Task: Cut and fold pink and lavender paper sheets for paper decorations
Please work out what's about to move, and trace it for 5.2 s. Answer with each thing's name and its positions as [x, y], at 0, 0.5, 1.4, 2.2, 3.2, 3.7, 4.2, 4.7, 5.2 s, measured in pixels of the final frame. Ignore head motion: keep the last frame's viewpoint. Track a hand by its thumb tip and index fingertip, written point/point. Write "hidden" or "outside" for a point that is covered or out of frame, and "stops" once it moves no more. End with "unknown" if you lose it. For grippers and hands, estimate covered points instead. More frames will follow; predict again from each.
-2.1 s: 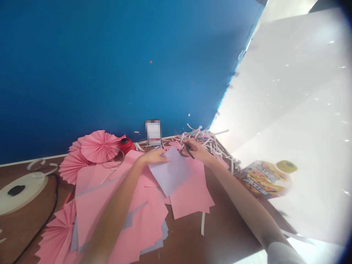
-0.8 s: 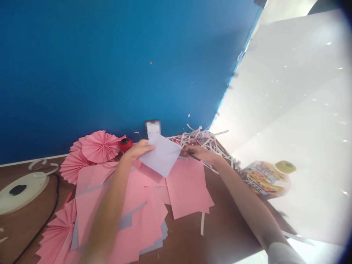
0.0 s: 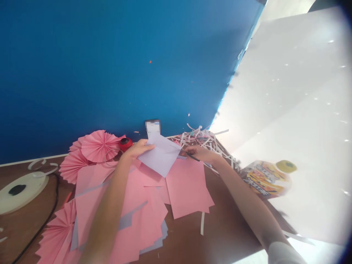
lavender paper sheet: [161, 155] [160, 155] [161, 156] [165, 160] [161, 161] [160, 160] [159, 163] [159, 162] [162, 165]
black scissors: [190, 155] [189, 154] [190, 155] [186, 156] [181, 158] stops
left hand: [157, 146]/[158, 145] [156, 146]/[157, 145] [157, 146]/[158, 146] [163, 151]/[164, 149] [160, 154]/[162, 151] [158, 152]/[160, 150] [158, 152]/[159, 151] [161, 148]/[162, 149] [164, 151]/[165, 153]
right hand: [187, 158]/[182, 155] [186, 158]/[181, 155] [188, 159]/[184, 157] [183, 161]/[179, 150] [179, 163]/[179, 161] [178, 163]/[176, 160] [176, 164]/[176, 161] [176, 165]/[176, 162] [176, 163]/[173, 159]

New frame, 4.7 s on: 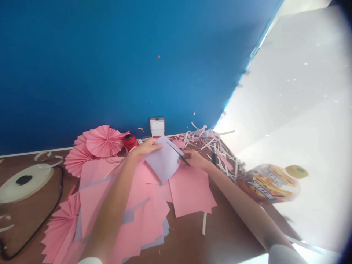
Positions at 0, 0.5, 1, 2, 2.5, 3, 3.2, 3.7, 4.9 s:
lavender paper sheet: [163, 160] [166, 163] [167, 167] [165, 166] [155, 166] [128, 166] [122, 163] stops
black scissors: [182, 158] [183, 158] [183, 157] [183, 159] [185, 154] [186, 156] [185, 161] [186, 167] [197, 148]
narrow lavender paper strip: hidden hidden [179, 150] [178, 150] [182, 146] [183, 148] [180, 155] [178, 160] [178, 158]
left hand: [165, 146]/[166, 147] [168, 149]/[169, 151] [172, 153]/[172, 154] [170, 154]/[169, 155] [161, 153]/[160, 153] [129, 150]/[129, 143] [143, 136]/[142, 131] [173, 158]/[170, 161] [173, 155]/[169, 161]
right hand: [180, 163]/[180, 160] [179, 162]/[177, 157] [179, 161]/[176, 157] [179, 162]/[181, 163] [181, 157]/[179, 155] [181, 157]/[179, 155] [181, 164]/[177, 160] [183, 174]/[179, 170] [198, 149]/[200, 143]

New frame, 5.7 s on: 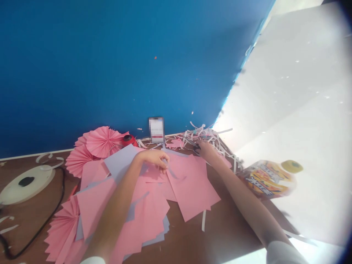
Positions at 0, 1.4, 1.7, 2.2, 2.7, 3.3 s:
narrow lavender paper strip: [173, 172] [164, 172] stops
curled white paper strip: hidden hidden hidden [170, 145] [171, 146] [174, 131]
left hand: [169, 169]/[166, 168] [157, 161]/[159, 155] [164, 155]/[164, 150] [167, 154]/[165, 150] [167, 155]/[165, 151] [166, 153]/[166, 154]
right hand: [198, 149]/[197, 143] [174, 147]/[168, 146] [171, 146]/[168, 145] [172, 146]/[171, 145] [174, 148]/[173, 149] [180, 133]/[178, 135]

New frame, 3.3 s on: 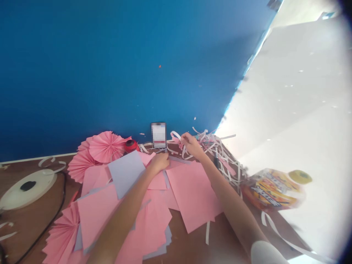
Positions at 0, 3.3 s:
left hand: [168, 159]/[168, 160] [161, 163]/[157, 166]

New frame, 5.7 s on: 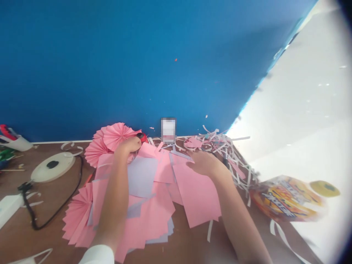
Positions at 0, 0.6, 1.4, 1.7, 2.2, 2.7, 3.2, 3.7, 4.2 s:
narrow lavender paper strip: [174, 175] [172, 176] [169, 178] [172, 187] [186, 180] [206, 174] [208, 177] [192, 189] [192, 189]
folded pink paper: [157, 161] [159, 165] [117, 163] [116, 157] [114, 146] [112, 135] [130, 145] [156, 161] [147, 148]
pink paper sheet: hidden hidden [146, 166] [146, 167] [167, 163] [188, 160] [185, 167] [181, 165] [181, 165]
left hand: [139, 147]/[141, 148] [147, 154]/[148, 153] [111, 149]/[112, 149] unknown
right hand: [186, 158]/[185, 149] [179, 167]/[176, 159] [163, 166]/[161, 153] [164, 167]/[162, 165] [184, 166]/[184, 166] [206, 158]/[204, 156] [204, 158]/[199, 158] [172, 153]/[168, 146] [210, 139]/[206, 142]

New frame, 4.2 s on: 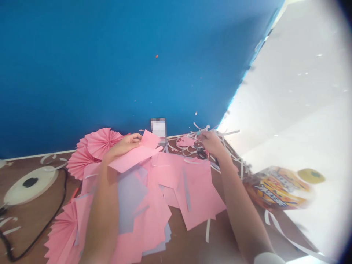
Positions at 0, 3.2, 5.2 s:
folded pink paper: [137, 153] [123, 149] [123, 149]
left hand: [142, 145]/[143, 140] [196, 174]/[198, 161] [192, 190]/[197, 190]
right hand: [201, 137]/[198, 140] [213, 148]/[220, 142] [149, 170]/[145, 160]

